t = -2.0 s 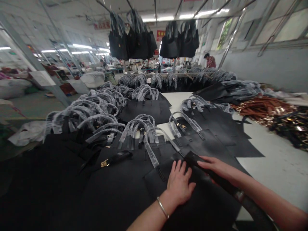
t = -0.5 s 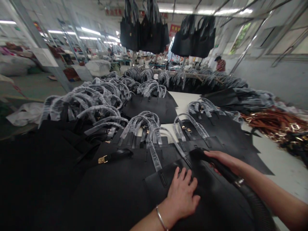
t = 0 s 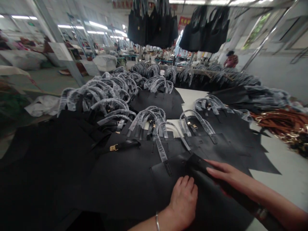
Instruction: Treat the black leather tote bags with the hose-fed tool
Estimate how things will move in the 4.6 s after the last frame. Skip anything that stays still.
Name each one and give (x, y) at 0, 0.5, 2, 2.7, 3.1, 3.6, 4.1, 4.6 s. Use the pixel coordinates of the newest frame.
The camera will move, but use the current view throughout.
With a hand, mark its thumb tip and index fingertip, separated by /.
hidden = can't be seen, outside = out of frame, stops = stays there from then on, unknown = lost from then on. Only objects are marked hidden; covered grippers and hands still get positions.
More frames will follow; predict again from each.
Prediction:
black hose-fed nozzle tool: (214, 176) hidden (201, 172) (203, 169) (188, 168) (169, 175) (169, 175) (233, 160)
black leather tote bag: (200, 196) (200, 196) (194, 193) (195, 193) (190, 193) (190, 193) (190, 193) (200, 199)
left hand: (198, 198)/(198, 185) (198, 203)/(195, 190) (182, 161)/(181, 158) (181, 160)/(183, 162) (190, 191)/(187, 170) (192, 196)/(187, 182) (192, 194)/(187, 178) (170, 177)/(171, 165)

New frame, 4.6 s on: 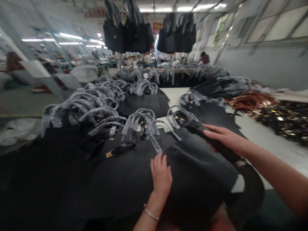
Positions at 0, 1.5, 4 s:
black hose-fed nozzle tool: (209, 138) (292, 214) hidden
black leather tote bag: (193, 176) (193, 170) (201, 168)
left hand: (166, 166)/(165, 156) (240, 177)/(234, 177) (169, 139)/(166, 141)
right hand: (202, 133)/(199, 127) (298, 208)/(283, 200) unknown

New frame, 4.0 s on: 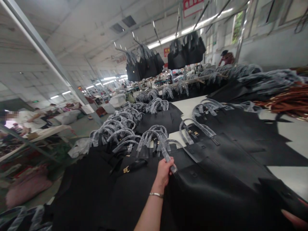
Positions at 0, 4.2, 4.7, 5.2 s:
black leather tote bag: (212, 196) (156, 116) (157, 114) (156, 118)
black leather tote bag: (224, 157) (224, 157) (224, 157) (222, 185)
left hand: (174, 158)/(174, 160) (157, 127)/(162, 122) (157, 127)/(160, 122) (201, 140)/(205, 137)

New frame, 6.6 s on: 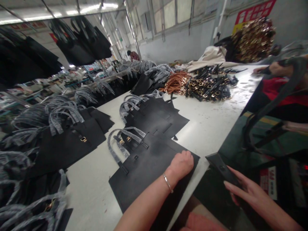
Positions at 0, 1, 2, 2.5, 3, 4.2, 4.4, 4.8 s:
black hose-fed nozzle tool: (226, 173) (214, 172) (212, 169) (205, 154) (184, 163) (174, 149) (175, 149) (171, 150)
black leather tote bag: (152, 173) (149, 181) (149, 181) (155, 189) (161, 200) (160, 197) stops
left hand: (189, 160)/(189, 161) (181, 171)/(176, 158) (181, 172)/(176, 159) (185, 179)/(180, 163) (178, 181)/(171, 166) (176, 182)/(169, 166) (175, 181)/(169, 167) (173, 175)/(169, 166)
right hand: (223, 180)/(223, 167) (198, 164)/(202, 170) (196, 164)/(201, 168) (197, 158)/(196, 150) (172, 161)/(176, 159) (165, 149)/(171, 149) (164, 150)/(168, 149) (162, 151)/(166, 151)

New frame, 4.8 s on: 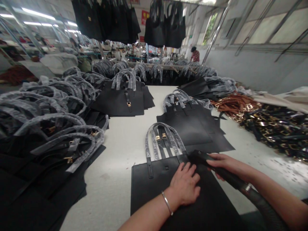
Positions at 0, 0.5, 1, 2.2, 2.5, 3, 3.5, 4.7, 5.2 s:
black hose-fed nozzle tool: (216, 167) (217, 168) (216, 165) (172, 177) (165, 175) (142, 173) (149, 159) hidden (183, 197)
black leather tote bag: (178, 196) (177, 194) (172, 189) (172, 189) (172, 189) (172, 189) (172, 189) (164, 184) (172, 213)
left hand: (203, 190)/(198, 178) (203, 189)/(199, 171) (203, 189)/(199, 171) (190, 204)/(188, 204) (191, 204)/(188, 205) unknown
right hand: (205, 161)/(204, 162) (208, 158)/(209, 160) (205, 156)/(205, 158) (162, 176)/(159, 168) (155, 177)/(155, 172) (131, 173)/(137, 174) (136, 160)/(141, 150) unknown

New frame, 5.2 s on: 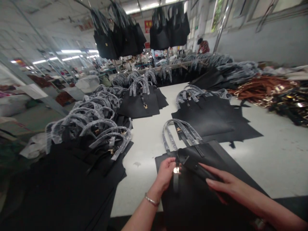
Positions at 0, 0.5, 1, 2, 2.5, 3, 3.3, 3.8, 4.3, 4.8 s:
black hose-fed nozzle tool: (205, 175) (202, 175) (215, 187) (213, 179) (232, 188) (245, 193) (277, 194) (252, 196) (238, 189) (253, 178)
black leather tote bag: (197, 192) (199, 193) (204, 201) (208, 206) (205, 205) (189, 207) (180, 209) (205, 203) (202, 201) (202, 201)
left hand: (179, 163)/(180, 161) (183, 166)/(183, 165) (196, 180)/(195, 172) (193, 182)/(194, 176) (169, 166)/(163, 162) (156, 147)/(157, 141) (190, 120)/(192, 116) (202, 187)/(205, 181) (206, 192)/(209, 184) (207, 193)/(209, 184)
right hand: (205, 179)/(198, 165) (204, 179)/(198, 165) (218, 192)/(208, 173) (210, 185)/(206, 166) (233, 196)/(227, 176) (249, 204)/(236, 178) (282, 204)/(267, 180) (253, 199)/(240, 179) (226, 179)/(221, 176) (232, 164)/(235, 170)

